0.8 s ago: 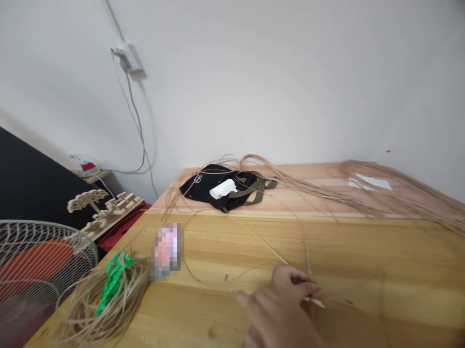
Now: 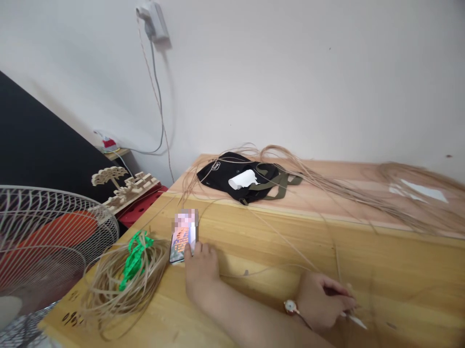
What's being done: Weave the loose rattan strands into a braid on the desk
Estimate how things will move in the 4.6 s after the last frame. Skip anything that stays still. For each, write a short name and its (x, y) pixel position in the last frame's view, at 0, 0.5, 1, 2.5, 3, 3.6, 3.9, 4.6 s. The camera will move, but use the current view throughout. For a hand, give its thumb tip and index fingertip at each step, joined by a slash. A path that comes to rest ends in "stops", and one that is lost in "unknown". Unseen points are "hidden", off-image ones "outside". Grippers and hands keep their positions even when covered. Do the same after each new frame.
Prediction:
right hand: (191, 265)/(187, 246) (191, 263)/(187, 246) (190, 271)/(184, 252) (190, 262)/(193, 248) (184, 265)/(193, 248) (182, 264)/(191, 247) (177, 268)/(187, 243) (176, 270)/(184, 244)

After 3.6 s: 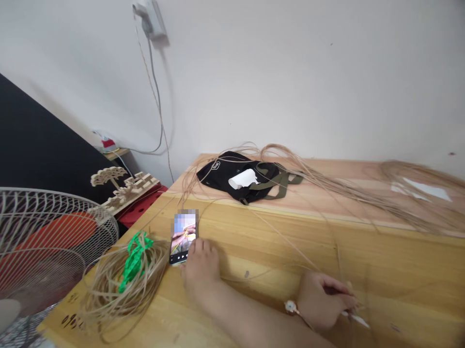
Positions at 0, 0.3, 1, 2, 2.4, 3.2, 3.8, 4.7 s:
rattan strand braid with white tape: (348, 308) (348, 308) (347, 308) (347, 306) (350, 311) (358, 320) (356, 318) (347, 305)
right hand: (182, 265)/(191, 247) (177, 269)/(187, 244) (177, 272)/(184, 245) (173, 273)/(182, 247) (357, 276)/(337, 265) (364, 310)/(346, 297) (387, 290)/(367, 286) (385, 307)/(364, 297)

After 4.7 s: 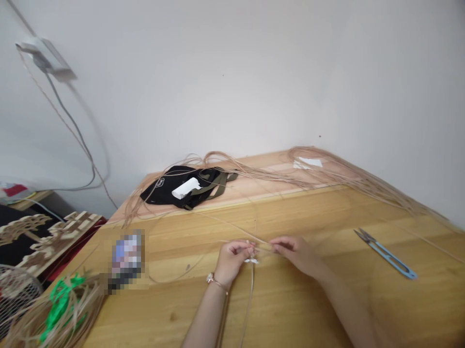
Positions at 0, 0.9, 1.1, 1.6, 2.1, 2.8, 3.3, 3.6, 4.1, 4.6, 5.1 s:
rattan strand braid with white tape: (253, 255) (261, 267) (261, 267) (259, 263) (258, 260) stops
left hand: (256, 250)/(255, 249) (267, 264)/(266, 261) (268, 265)/(267, 262) (264, 258)/(263, 256) (261, 255)/(259, 251) (260, 252)/(259, 248) (260, 251)/(259, 247) (259, 250)/(258, 247) (261, 253)/(259, 249) (258, 250)/(257, 247) (259, 250)/(259, 248)
right hand: (273, 246)/(267, 246) (271, 247)/(268, 248) (267, 246)/(263, 250) (272, 256)/(257, 255) (280, 255)/(273, 254) (280, 253)/(273, 251) (280, 252)/(273, 253) (280, 253)/(271, 253) (280, 255)/(268, 253) stops

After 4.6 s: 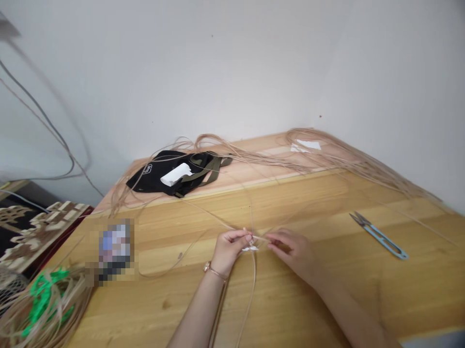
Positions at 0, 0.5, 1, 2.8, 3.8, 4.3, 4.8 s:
rattan strand braid with white tape: (252, 245) (252, 245) (253, 245) (245, 240) (236, 235) (239, 240) (238, 240)
left hand: (253, 238)/(252, 234) (253, 238)/(253, 235) (254, 238)/(253, 235) (245, 234)/(246, 230) (235, 228)/(235, 224) (242, 233)/(241, 230) (243, 233)/(241, 230)
right hand: (271, 243)/(266, 240) (272, 242)/(266, 241) (271, 242)/(263, 240) (346, 253)/(348, 264) unknown

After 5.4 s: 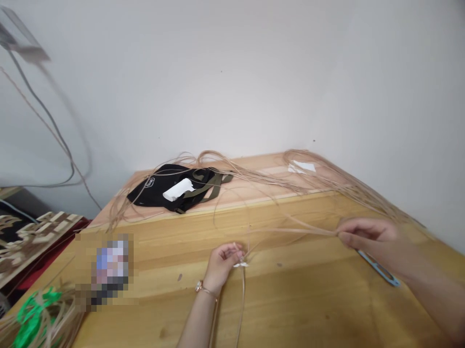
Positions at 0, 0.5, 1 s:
rattan strand braid with white tape: (241, 259) (261, 273) (261, 270)
left hand: (245, 252)/(243, 248) (262, 265)/(262, 263) (261, 260)/(261, 258)
right hand: (337, 235)/(338, 237) (276, 249)/(276, 253) (270, 258)/(272, 262)

